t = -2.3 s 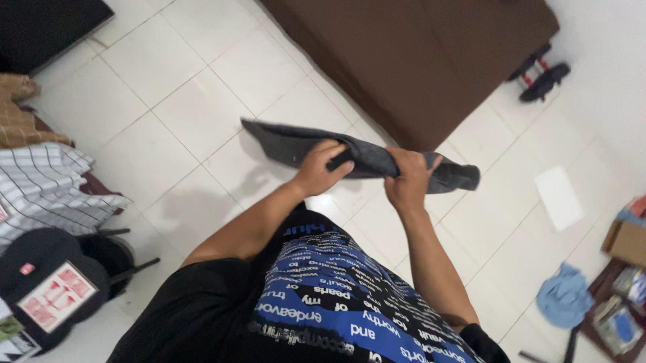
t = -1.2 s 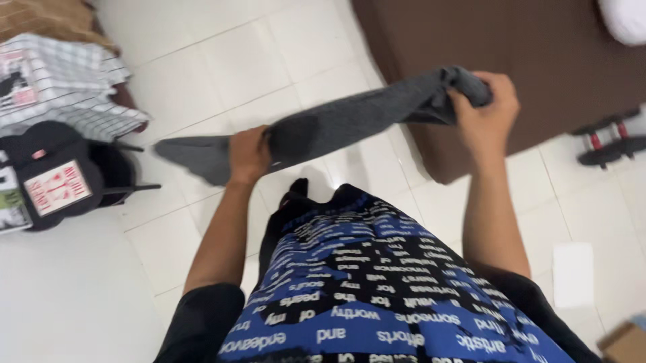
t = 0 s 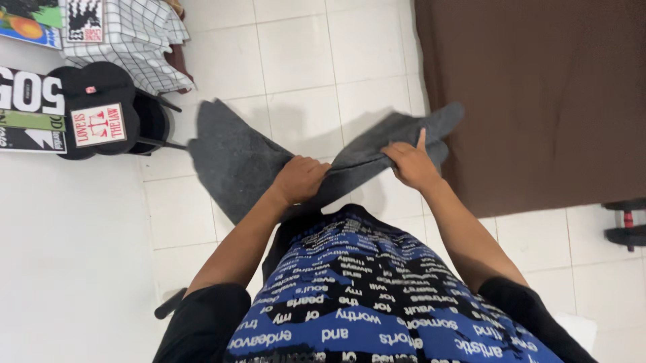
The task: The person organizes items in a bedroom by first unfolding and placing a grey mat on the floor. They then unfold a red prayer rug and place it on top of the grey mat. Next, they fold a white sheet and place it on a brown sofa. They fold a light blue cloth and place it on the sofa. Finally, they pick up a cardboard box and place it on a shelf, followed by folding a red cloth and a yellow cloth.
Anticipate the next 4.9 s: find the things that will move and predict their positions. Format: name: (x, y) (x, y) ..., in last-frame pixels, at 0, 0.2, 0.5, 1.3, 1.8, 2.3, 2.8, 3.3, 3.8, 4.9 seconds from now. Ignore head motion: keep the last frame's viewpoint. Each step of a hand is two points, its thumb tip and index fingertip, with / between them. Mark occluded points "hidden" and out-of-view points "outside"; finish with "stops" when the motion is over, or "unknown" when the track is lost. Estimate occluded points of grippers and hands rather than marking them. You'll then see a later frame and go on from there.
dark grey felt mat: (328, 171) (357, 163) (360, 140) (306, 78) outside outside outside outside (289, 43) (317, 178)
left hand: (323, 176)/(328, 167) (306, 176)/(304, 146) (277, 165)/(286, 122) (204, 134)/(211, 125) outside outside outside outside (218, 126)/(227, 126) (248, 280)/(254, 270)
right hand: (391, 162)/(380, 151) (398, 166)/(386, 147) (380, 144)/(364, 124) (346, 67)/(327, 45) outside outside outside outside (400, 123)/(404, 123) (412, 260)/(415, 256)

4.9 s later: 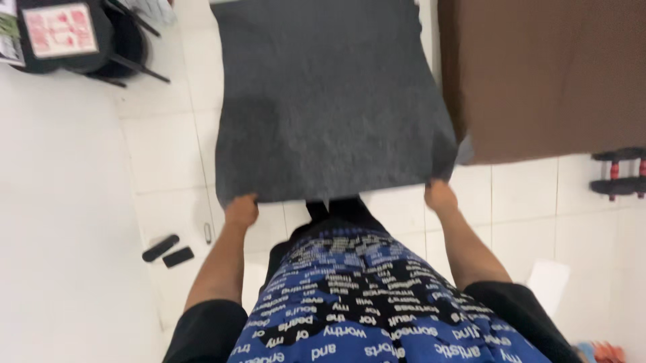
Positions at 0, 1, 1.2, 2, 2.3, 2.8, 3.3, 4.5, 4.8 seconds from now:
dark grey felt mat: (328, 91) (325, 23) outside outside outside outside outside (326, 123) (326, 123)
left hand: (251, 202)/(256, 193) (237, 24)/(239, 19) outside outside outside outside outside (296, 240)/(292, 229) (296, 262)/(285, 246)
right hand: (425, 182)/(428, 180) (432, 10)/(426, 16) outside outside outside outside outside (375, 228)/(378, 222) (373, 246)/(378, 237)

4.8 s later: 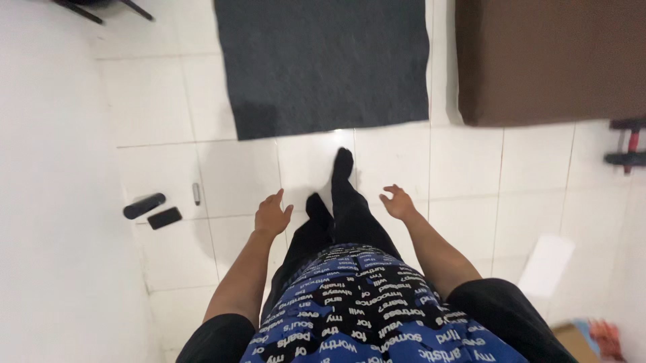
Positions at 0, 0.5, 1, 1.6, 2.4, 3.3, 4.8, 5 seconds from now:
dark grey felt mat: (323, 50) (323, 50) (323, 50) (323, 50) (323, 50) (323, 50) outside outside
left hand: (292, 208)/(281, 191) (286, 201)/(271, 183) (312, 212)/(297, 193) (324, 124)/(302, 100) outside outside outside outside
right hand: (378, 195)/(383, 187) (385, 176)/(391, 167) (389, 187)/(392, 176) (393, 106)/(397, 87) outside outside outside outside

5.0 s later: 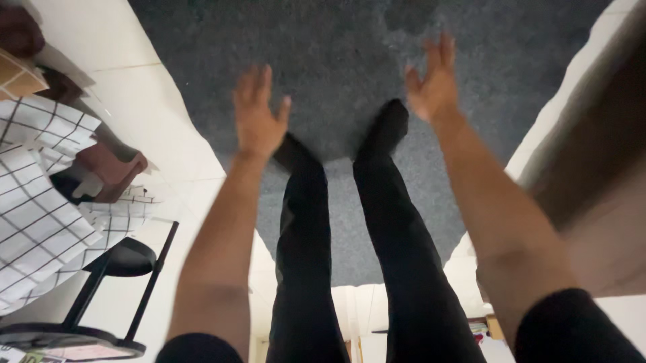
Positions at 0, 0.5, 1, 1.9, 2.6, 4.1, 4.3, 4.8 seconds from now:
dark grey felt mat: (348, 101) (348, 101) (348, 101) (348, 101) (348, 101) (348, 101) (385, 312) (381, 312)
left hand: (286, 101)/(265, 67) (331, 287)/(307, 250) outside outside outside (339, 301)/(327, 297) (349, 304)/(340, 296) (340, 304)/(333, 298)
right hand: (411, 68)/(430, 37) (419, 248)/(432, 230) outside outside outside (415, 300)/(428, 293) (420, 303)/(434, 295) (419, 303)/(434, 296)

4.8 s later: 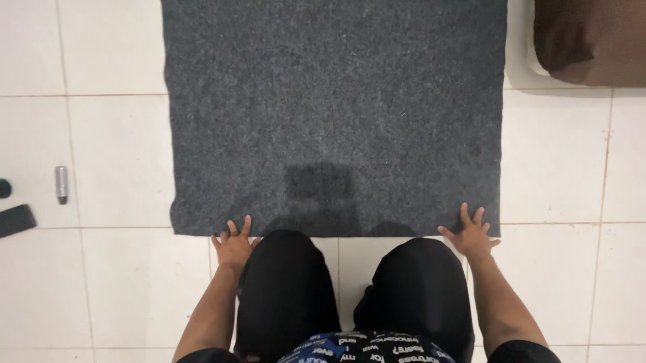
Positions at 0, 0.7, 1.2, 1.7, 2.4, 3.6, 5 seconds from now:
dark grey felt mat: (335, 81) (483, 186) stops
left hand: (261, 237)/(248, 213) (246, 304)/(219, 262) outside outside outside outside outside
right hand: (438, 226)/(465, 199) (454, 284)/(478, 237) outside outside outside outside outside

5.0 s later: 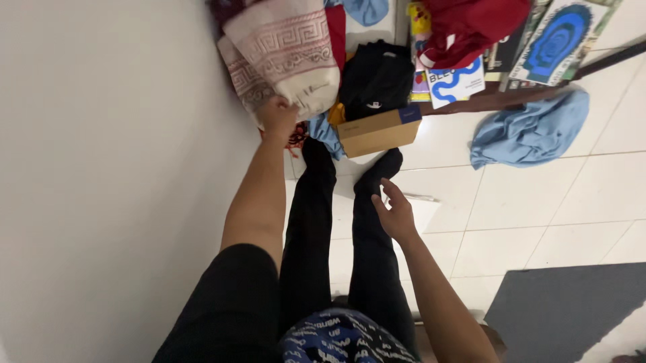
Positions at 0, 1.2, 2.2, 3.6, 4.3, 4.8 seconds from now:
red prayer rug with pale underside: (283, 55) outside outside outside outside outside
left hand: (299, 106)/(291, 104) outside outside outside outside outside
right hand: (373, 196)/(383, 178) outside outside outside outside outside

